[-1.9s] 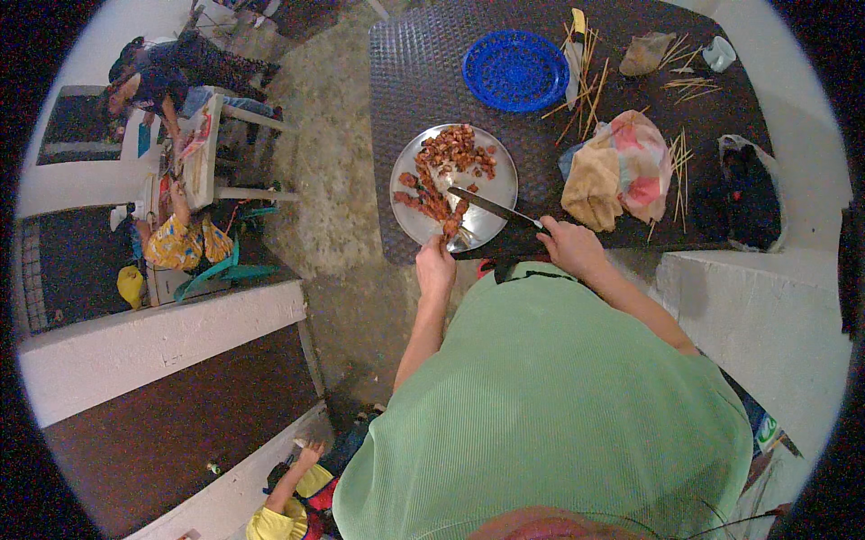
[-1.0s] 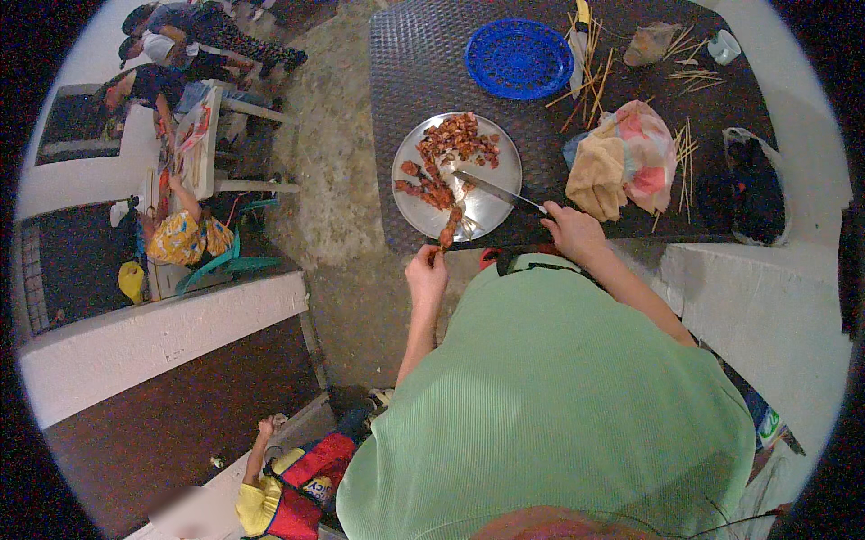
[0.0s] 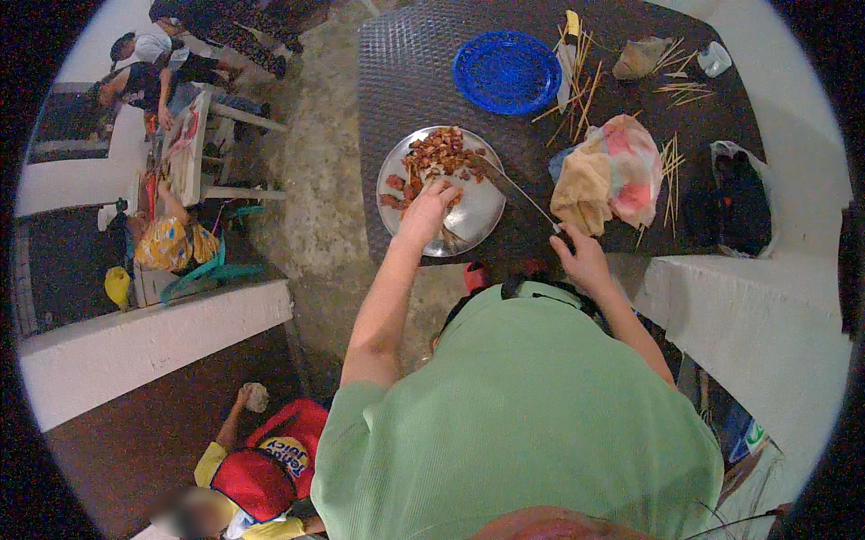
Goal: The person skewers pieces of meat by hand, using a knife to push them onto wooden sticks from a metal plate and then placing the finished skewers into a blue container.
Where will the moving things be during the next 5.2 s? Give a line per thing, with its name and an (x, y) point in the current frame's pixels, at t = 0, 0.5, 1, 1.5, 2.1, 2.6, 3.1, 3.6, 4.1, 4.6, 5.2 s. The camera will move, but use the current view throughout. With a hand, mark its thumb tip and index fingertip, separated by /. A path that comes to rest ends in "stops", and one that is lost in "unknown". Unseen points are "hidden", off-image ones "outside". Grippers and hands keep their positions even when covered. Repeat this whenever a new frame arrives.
long black-handled knife: (519, 194) (514, 200) (494, 216) (493, 217) (488, 215) (495, 217) (519, 227) (517, 209) (506, 206) (495, 214) (485, 210)
left hand: (445, 204)/(456, 192) (467, 205)/(455, 186) (465, 210)/(447, 197) (459, 209)/(451, 200) (460, 209)/(453, 202) (462, 207)/(453, 199) stops
right hand: (555, 240)/(561, 227) (552, 244)/(558, 232) (535, 251)/(541, 241) (535, 253)/(540, 241) (529, 253)/(532, 240) (543, 253)/(543, 239) (561, 259)/(569, 249) (561, 246)/(570, 236) (546, 240)/(555, 230) (533, 249)/(543, 240) (525, 248)/(528, 237)

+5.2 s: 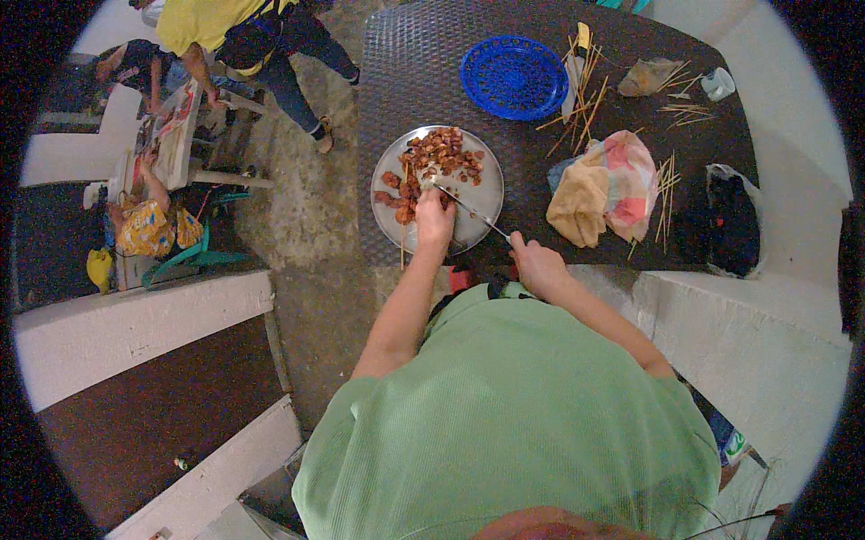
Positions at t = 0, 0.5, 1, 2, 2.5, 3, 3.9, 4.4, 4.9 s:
long black-handled knife: (478, 215) (497, 224) (509, 236) (481, 191) (469, 211) (464, 220) (470, 221) (473, 217) (462, 220)
wooden skewer of grilled meat: (404, 213) (404, 213) (404, 213) (407, 213) (410, 212) (426, 214) (426, 216) (431, 223) (429, 235)
chunk of grilled meat: (446, 197) (446, 191) (432, 173) hidden hidden hidden hidden hidden hidden
left hand: (450, 205)/(441, 196) (446, 197)/(438, 189) (438, 181)/(445, 172) (412, 233)/(399, 231) (407, 226)/(404, 220) (421, 227)/(419, 221) (425, 233)/(423, 229) (425, 242)/(427, 232) (421, 252)/(420, 247)
right hand: (517, 256)/(520, 245) (535, 262)/(542, 251) (557, 250)/(556, 236) (523, 227)/(530, 211) (507, 253)/(514, 236) (504, 262)/(511, 244) (512, 254)/(515, 240) stops

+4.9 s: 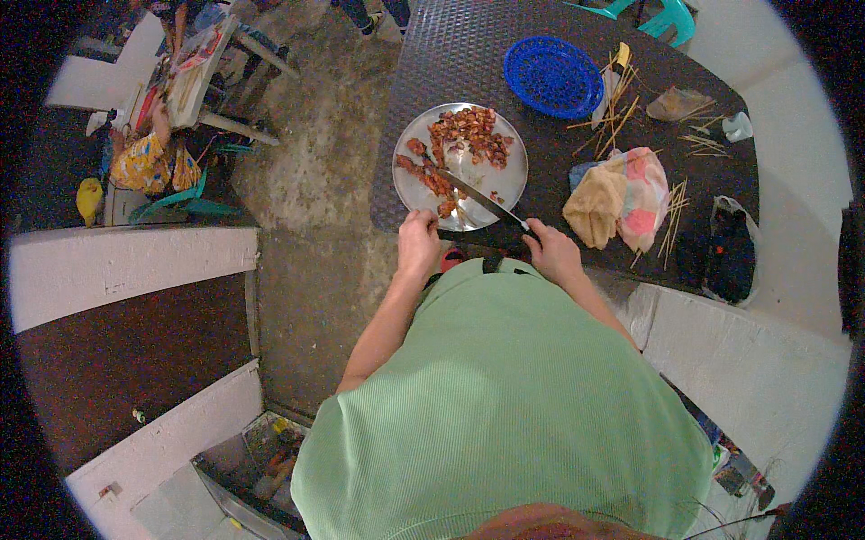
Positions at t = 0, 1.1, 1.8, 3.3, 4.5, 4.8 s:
long black-handled knife: (481, 200) (486, 194) (522, 179) (509, 212) (501, 208) (512, 214)
wooden skewer of grilled meat: (446, 208) (439, 215) (424, 188) stops
left hand: (434, 224)/(434, 219) (426, 229)/(425, 223) (415, 207)/(409, 199) (472, 196)/(459, 179) stops
right hand: (528, 238)/(531, 223) (523, 230)/(526, 217) (548, 224)/(554, 211) (543, 252)/(550, 242) (541, 256)/(539, 243) (548, 262)/(548, 251)

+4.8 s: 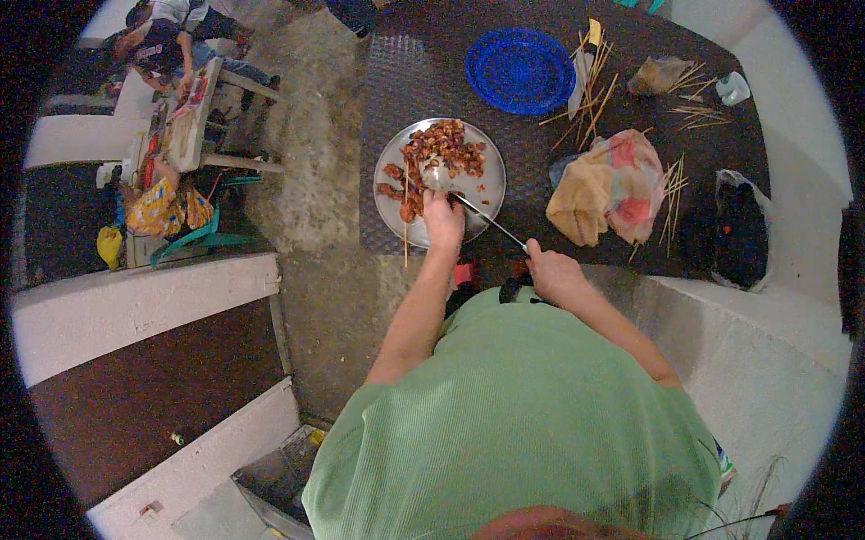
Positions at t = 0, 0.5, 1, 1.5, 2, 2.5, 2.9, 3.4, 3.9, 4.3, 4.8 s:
long black-handled knife: (493, 223) (508, 226) (517, 207) (508, 205) (499, 209) (489, 208) (496, 214) (505, 211) (504, 208) (499, 200) (512, 188)
chunk of grilled meat: (454, 198) (456, 195) (454, 194) (454, 195) (452, 195) (452, 196) (455, 197) (456, 191) (457, 187) (456, 184) (453, 166)
left hand: (455, 206)/(446, 196) (453, 201)/(445, 190) (456, 198)/(443, 186) (458, 203)/(441, 190) (458, 201)/(444, 192) (457, 203)/(446, 193) (461, 202)/(448, 192) (459, 197)/(449, 191) (460, 195)/(446, 187) (462, 193)/(449, 180) (455, 169)/(452, 159)
right hand: (536, 267)/(536, 255) (549, 263)/(557, 253) (554, 244)/(558, 221) (546, 240)/(553, 227) (540, 242)/(546, 230) (536, 239)/(530, 223) (544, 249)/(540, 234) (548, 246)/(548, 231) (544, 243)/(546, 229) (538, 230)/(541, 218) (547, 229)/(557, 221)

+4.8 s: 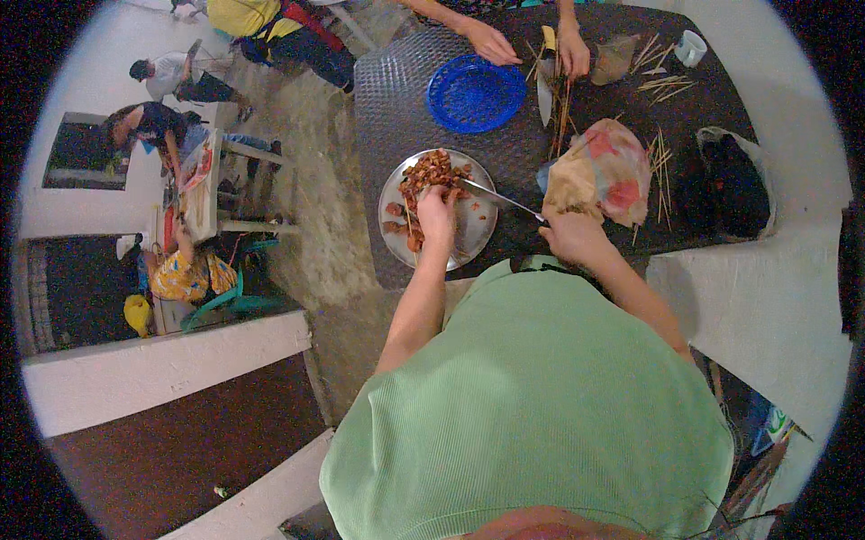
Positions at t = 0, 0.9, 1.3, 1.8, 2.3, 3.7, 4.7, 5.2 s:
long black-handled knife: (503, 200) (469, 226) (443, 228) (462, 228) (475, 213) (495, 232) (477, 225) (510, 242)
wooden skewer of grilled meat: (414, 240) (411, 241) (413, 236) (437, 241) (438, 244) (401, 235) stops
left hand: (450, 195)/(446, 187) (419, 250)/(411, 252) (426, 234)/(430, 235) (444, 230)/(448, 228) (449, 248)/(452, 235) (462, 224)/(450, 219) stops
right hand: (543, 231)/(553, 222) (509, 252)/(518, 237) (498, 260)/(506, 246) (509, 257)/(516, 244) (520, 240)/(526, 230) (538, 259)/(547, 250) (517, 252)/(520, 241) (554, 268)/(560, 256)

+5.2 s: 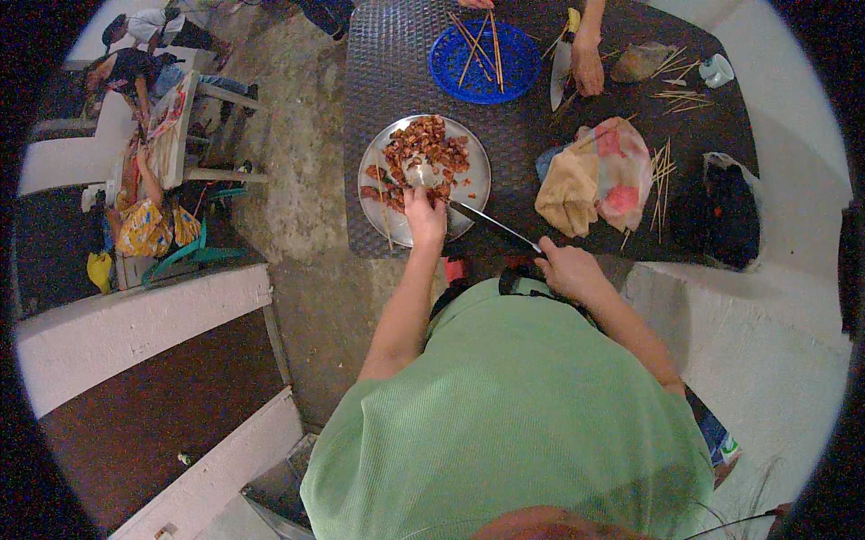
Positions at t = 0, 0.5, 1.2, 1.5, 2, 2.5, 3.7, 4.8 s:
long black-handled knife: (497, 227) (508, 209) (496, 216) (493, 214) (483, 212) (477, 214) (486, 215) (479, 194)
left hand: (440, 198)/(428, 191) (451, 196)/(430, 183) (430, 190)/(428, 174) (432, 190)/(431, 175) (447, 205)/(434, 187) (449, 204)/(434, 189) (441, 193)/(426, 185) (384, 196)/(374, 190)
right hand: (540, 262)/(548, 250) (549, 250)/(558, 234) (538, 252)/(549, 242) (535, 253)/(546, 242) (523, 253)/(534, 243) (515, 253)/(525, 242) (527, 251)/(532, 238) (517, 234)/(527, 218)

